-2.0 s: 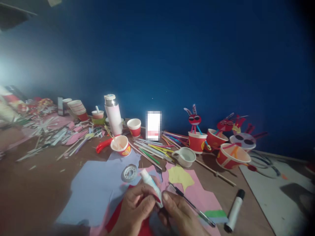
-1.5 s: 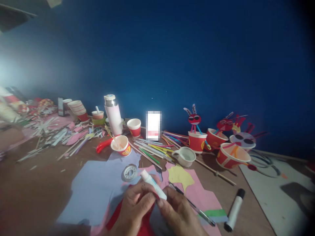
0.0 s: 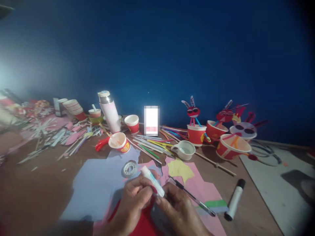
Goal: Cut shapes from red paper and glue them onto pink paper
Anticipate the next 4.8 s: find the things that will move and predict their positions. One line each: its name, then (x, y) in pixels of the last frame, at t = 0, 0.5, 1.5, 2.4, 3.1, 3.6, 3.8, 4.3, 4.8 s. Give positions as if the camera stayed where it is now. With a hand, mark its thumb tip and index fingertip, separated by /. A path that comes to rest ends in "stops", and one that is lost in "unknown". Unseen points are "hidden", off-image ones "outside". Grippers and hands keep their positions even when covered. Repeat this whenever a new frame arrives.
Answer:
white glue stick: (153, 182) (152, 182) (151, 181) (153, 180) (153, 182) (153, 182) (159, 191) (168, 213) (168, 216)
clear glue stick cap: hidden hidden hidden (171, 182) (169, 181) (167, 182) (173, 173) (170, 179) (169, 189)
small red paper circle: hidden hidden hidden (157, 185) (157, 187) (154, 187) (163, 201) (171, 230) (172, 235)
left hand: (152, 189)/(154, 193) (152, 189)/(155, 192) (152, 188)/(156, 191) (155, 183)/(154, 187) (155, 186)/(155, 194) (153, 186)/(153, 191) (159, 201)/(159, 208) (173, 228)/outside (173, 230)/outside
right hand: (156, 197)/(160, 205) (157, 196)/(162, 201) (158, 191)/(160, 205) (172, 184)/(169, 181) (174, 183)/(169, 185) (168, 186)/(162, 181) (168, 179)/(166, 172) (172, 182)/(167, 175) (171, 192)/(166, 183)

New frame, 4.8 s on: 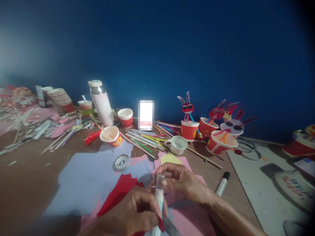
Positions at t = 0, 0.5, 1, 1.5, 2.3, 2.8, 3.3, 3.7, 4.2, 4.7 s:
white glue stick: (158, 207) (158, 207) (157, 211) (157, 202) (174, 157) (173, 160) stops
clear glue stick cap: (160, 182) (160, 184) (159, 189) (160, 183) (174, 153) stops
small red paper circle: (161, 224) (160, 220) (161, 221) (158, 214) (151, 180) (152, 182) (158, 186) (185, 171) stops
small red paper circle: hidden hidden hidden hidden (151, 180) (151, 182) (146, 184) (142, 185) stops
left hand: (163, 220)/(165, 231) (162, 217)/(163, 229) (161, 215)/(163, 229) (157, 211)/(156, 218) (147, 179)/(148, 183) (152, 178)/(150, 186) (139, 165)/(148, 178) (138, 163)/(149, 168) (136, 161)/(150, 164) (135, 160)/(152, 161)
right hand: (162, 184)/(158, 176) (161, 185)/(157, 178) (158, 191)/(153, 186) (159, 183)/(156, 181) (173, 159)/(170, 148) (158, 180)/(158, 188) (165, 182)/(169, 190) (191, 165)/(189, 173) (190, 163)/(189, 168) (189, 162)/(188, 166)

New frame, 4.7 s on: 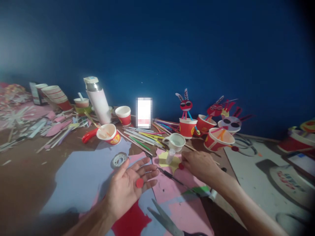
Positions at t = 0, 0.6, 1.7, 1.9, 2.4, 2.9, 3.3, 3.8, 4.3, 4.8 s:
white glue stick: (170, 157) (170, 157) (170, 157) (170, 157) (170, 157) (170, 157) (170, 157) (170, 157) (171, 157) (168, 169)
clear glue stick cap: (172, 153) (172, 153) (172, 153) (172, 153) (172, 153) (172, 153) (172, 153) (172, 153) (172, 153) (167, 159)
small red paper circle: (139, 183) (139, 184) hidden hidden (154, 177) (158, 180) (156, 178) stops
left hand: (132, 158)/(150, 159) (133, 159)/(149, 163) (134, 162)/(155, 160) (136, 161)/(156, 161) (153, 178)/(152, 180) (147, 182)/(153, 177) (154, 203)/(159, 200) (155, 204)/(161, 199) (153, 206)/(159, 203) (150, 197)/(158, 194)
right hand: (187, 159)/(186, 163) (186, 161)/(182, 164) (153, 193)/(147, 192) (153, 191)/(149, 196) (160, 175)/(155, 179) (166, 177)/(165, 183) (167, 178)/(165, 182) (185, 159)/(185, 164) (171, 161)/(170, 153) (166, 168)/(168, 171)

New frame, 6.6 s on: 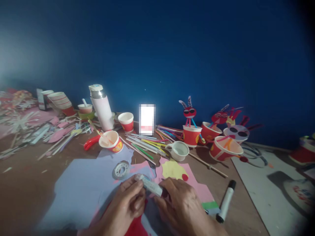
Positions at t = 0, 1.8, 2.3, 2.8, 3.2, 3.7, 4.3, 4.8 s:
white glue stick: (150, 186) (146, 193) (147, 193) (155, 190) (176, 173) (168, 184) (166, 188) (166, 187)
left hand: (145, 180)/(139, 190) (141, 192)/(145, 191) (140, 193)/(145, 190) (147, 198)/(154, 182) (149, 208)/(159, 211) (148, 207)/(154, 215) (150, 209)/(153, 218) (151, 209)/(154, 218)
right hand: (157, 196)/(160, 194) (153, 206)/(157, 219) unknown

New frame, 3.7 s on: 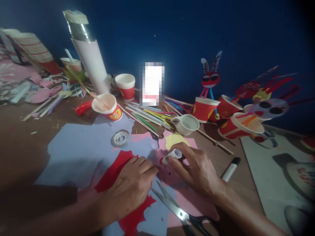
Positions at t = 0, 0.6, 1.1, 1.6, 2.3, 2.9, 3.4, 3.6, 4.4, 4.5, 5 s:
white glue stick: (172, 156) (169, 160) (169, 158) (169, 158) (167, 155) (167, 157) (165, 155) (167, 152) (177, 157) (177, 157) (190, 140)
small red paper circle: (162, 161) (162, 161) (162, 161) (162, 161) hidden hidden hidden (161, 161) (156, 166) (156, 166) (155, 163)
left hand: (148, 174)/(154, 181) (150, 176)/(152, 183) (151, 176)/(153, 183) (152, 174)/(153, 181) (153, 174)/(155, 180) (151, 174)/(153, 181) (152, 174)/(154, 180) (153, 173)/(158, 176) (155, 167)/(151, 171) (156, 167)/(151, 172) (153, 164)/(148, 172)
right hand: (170, 157)/(171, 153) (165, 161)/(166, 162) (165, 161)/(168, 163) (164, 161)/(169, 164) (163, 158)/(169, 162) (164, 160)/(170, 164) (163, 159)/(170, 164) (166, 155)/(172, 159) (173, 163)/(170, 163) (172, 165)/(170, 163) (183, 145)/(177, 138)

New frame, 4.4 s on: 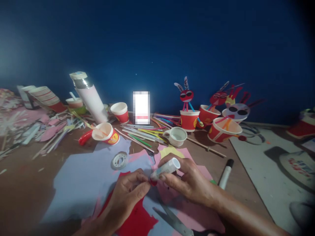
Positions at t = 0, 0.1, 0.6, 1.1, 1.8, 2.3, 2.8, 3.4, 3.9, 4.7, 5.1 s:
white glue stick: (165, 169) (165, 170) (172, 152) (163, 169) (171, 159) (169, 160) (170, 157) (162, 173) (161, 172) (171, 168) (174, 161)
clear glue stick cap: hidden hidden hidden hidden hidden hidden (137, 181) hidden hidden (140, 179) (147, 173)
small red paper circle: (153, 182) (153, 182) (152, 180) (154, 185) (164, 168) (167, 169) (166, 170) hidden hidden hidden hidden
left hand: (150, 182)/(147, 188) (150, 183)/(147, 188) (149, 180)/(146, 190) (152, 186)/(149, 195) (140, 172)/(146, 185) (145, 175)/(147, 188) (140, 170)/(147, 175) (138, 181)/(141, 186) (151, 193)/(154, 192) (146, 186)/(146, 198) (143, 173)/(144, 174)
right hand: (161, 175)/(160, 176) (161, 178)/(160, 176) (167, 158)/(163, 153) (164, 179)/(152, 171) (169, 165)/(159, 159) (178, 168)/(162, 159) (172, 165)/(162, 157) (160, 186)/(160, 172) (156, 194)/(157, 174) (170, 198)/(165, 168) (176, 174)/(169, 160)

